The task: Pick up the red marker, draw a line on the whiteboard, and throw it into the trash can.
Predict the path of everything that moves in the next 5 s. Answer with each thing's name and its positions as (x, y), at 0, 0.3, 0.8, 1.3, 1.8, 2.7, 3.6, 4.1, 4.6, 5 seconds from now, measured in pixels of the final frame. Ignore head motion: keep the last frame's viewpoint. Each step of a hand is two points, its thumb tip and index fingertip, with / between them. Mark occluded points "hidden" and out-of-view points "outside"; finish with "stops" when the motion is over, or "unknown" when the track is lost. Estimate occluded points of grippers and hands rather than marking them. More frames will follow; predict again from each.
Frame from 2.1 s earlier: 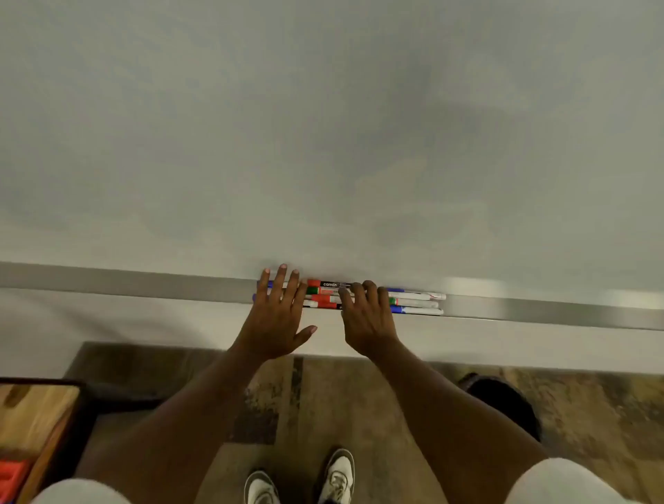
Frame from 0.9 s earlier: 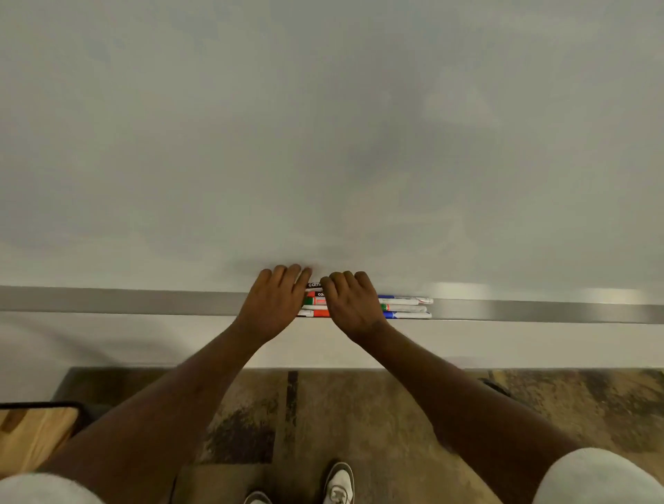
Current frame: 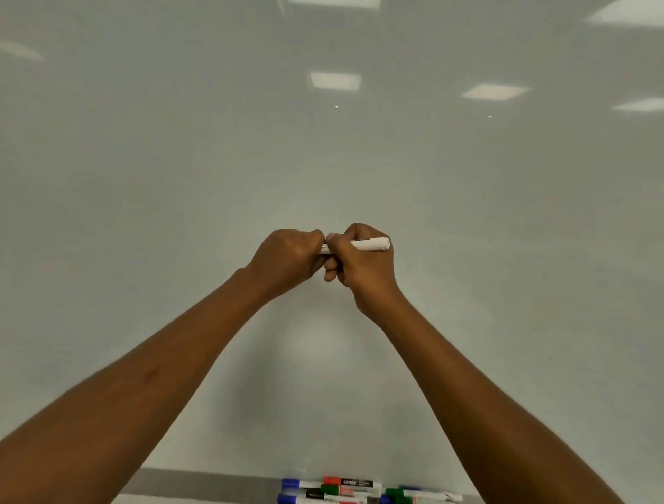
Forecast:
red whiteboard marker: (348, 246) (400, 201) (375, 190) (350, 202) (375, 236) (371, 222) (430, 259) (556, 379) outside outside
left hand: (326, 242)/(310, 254) (303, 205)/(286, 218) (324, 197)/(293, 151) (317, 210)/(286, 158) (309, 205)/(283, 159) (318, 223)/(327, 187) (393, 251)/(400, 230) (499, 384)/(524, 338) outside outside
right hand: (329, 238)/(337, 252) (390, 179)/(390, 197) (362, 173)/(360, 175) (341, 184)/(341, 187) (372, 217)/(370, 226) (358, 208)/(348, 211) (410, 242)/(408, 255) (533, 368)/(538, 371) outside outside

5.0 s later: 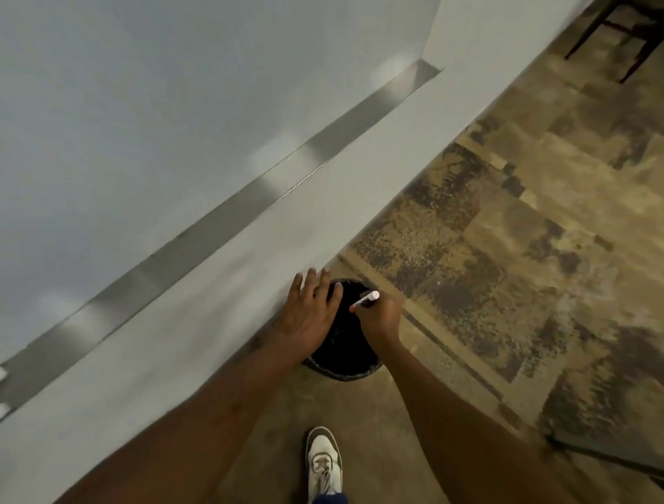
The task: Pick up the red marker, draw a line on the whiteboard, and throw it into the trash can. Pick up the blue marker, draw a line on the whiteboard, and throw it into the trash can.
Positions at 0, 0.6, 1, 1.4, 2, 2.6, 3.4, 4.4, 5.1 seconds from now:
red whiteboard marker: (364, 301) (337, 333) stops
left hand: (324, 314)/(329, 281) (301, 320)/(302, 293) (172, 337)/(167, 313) outside outside outside unknown
right hand: (358, 308)/(361, 317) (333, 317)/(339, 318) (218, 331)/(231, 325) outside outside outside unknown

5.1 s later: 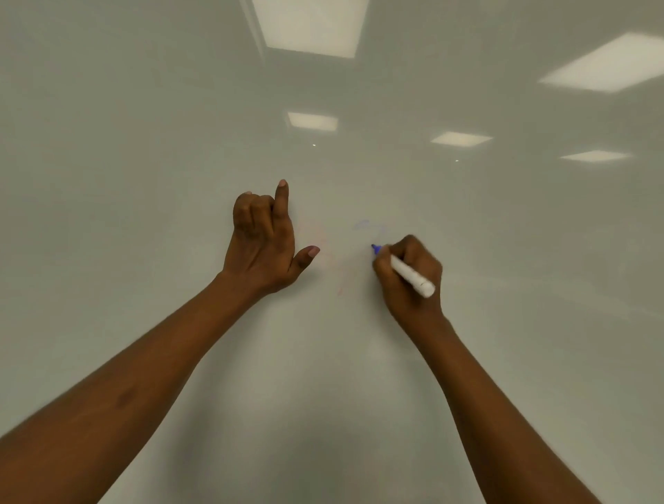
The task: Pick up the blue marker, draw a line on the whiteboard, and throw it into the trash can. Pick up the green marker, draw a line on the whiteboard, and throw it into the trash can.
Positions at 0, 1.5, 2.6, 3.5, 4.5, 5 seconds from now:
blue whiteboard marker: (404, 270) (451, 379) outside outside hidden hidden
left hand: (319, 237)/(279, 184) (400, 359)/(402, 325) outside/(602, 501) outside outside outside
right hand: (391, 247)/(408, 267) (410, 357)/(418, 379) outside outside outside outside

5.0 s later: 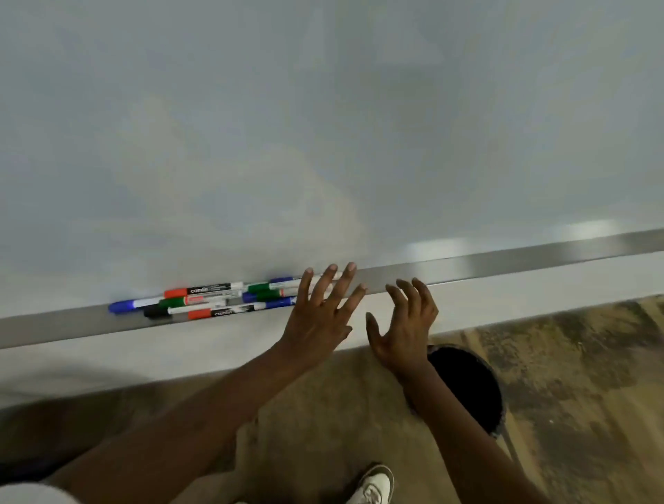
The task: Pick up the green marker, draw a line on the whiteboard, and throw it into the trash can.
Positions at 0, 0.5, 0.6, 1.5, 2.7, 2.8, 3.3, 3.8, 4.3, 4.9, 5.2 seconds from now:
green whiteboard marker: (290, 292) (290, 292) (291, 291) (204, 265) hidden hidden hidden hidden hidden hidden hidden
left hand: (353, 326)/(358, 278) (241, 340)/(224, 281) (239, 340)/(220, 282) (198, 284)/(182, 253) unknown
right hand: (368, 309)/(388, 286) (297, 306)/(294, 289) (301, 306)/(296, 289) (216, 276)/(189, 251) unknown

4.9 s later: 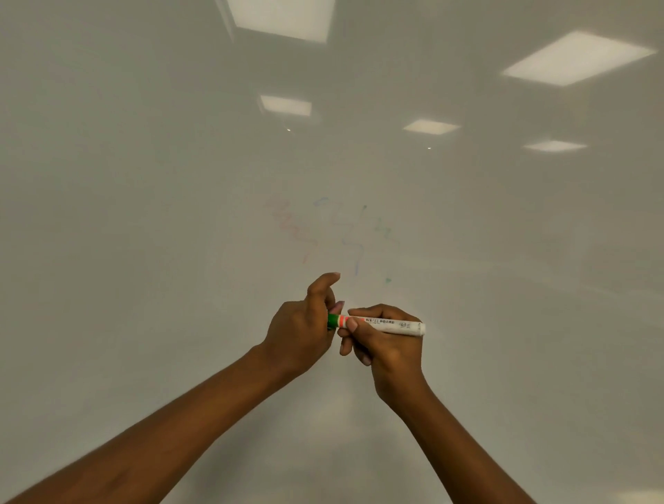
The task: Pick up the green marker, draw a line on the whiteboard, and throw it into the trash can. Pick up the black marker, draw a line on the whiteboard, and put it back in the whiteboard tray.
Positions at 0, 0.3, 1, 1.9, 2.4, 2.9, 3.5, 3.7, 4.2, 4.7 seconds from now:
green whiteboard marker: (376, 325) (389, 317) (504, 409) outside outside hidden hidden hidden hidden hidden
left hand: (343, 307)/(335, 272) (358, 305)/(359, 262) (455, 418)/(460, 382) outside outside outside outside outside outside outside
right hand: (349, 317)/(345, 318) (362, 309)/(359, 308) (517, 429)/(513, 402) outside outside outside outside outside outside outside

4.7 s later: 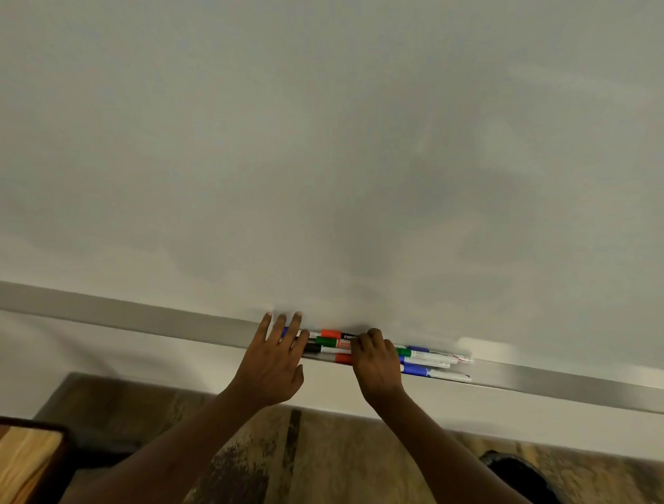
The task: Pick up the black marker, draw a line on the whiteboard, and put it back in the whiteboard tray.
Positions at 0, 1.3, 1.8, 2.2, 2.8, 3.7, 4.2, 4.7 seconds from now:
green whiteboard marker: (348, 344) (311, 263) (407, 62) outside outside outside (630, 162) outside
left hand: (300, 375)/(298, 340) (300, 264)/(302, 250) (394, 26)/(384, 1) outside outside outside (534, 11)/(502, 9) (578, 51)/(565, 18)
right hand: (355, 390)/(360, 359) (311, 276)/(304, 263) (430, 83)/outside outside unknown

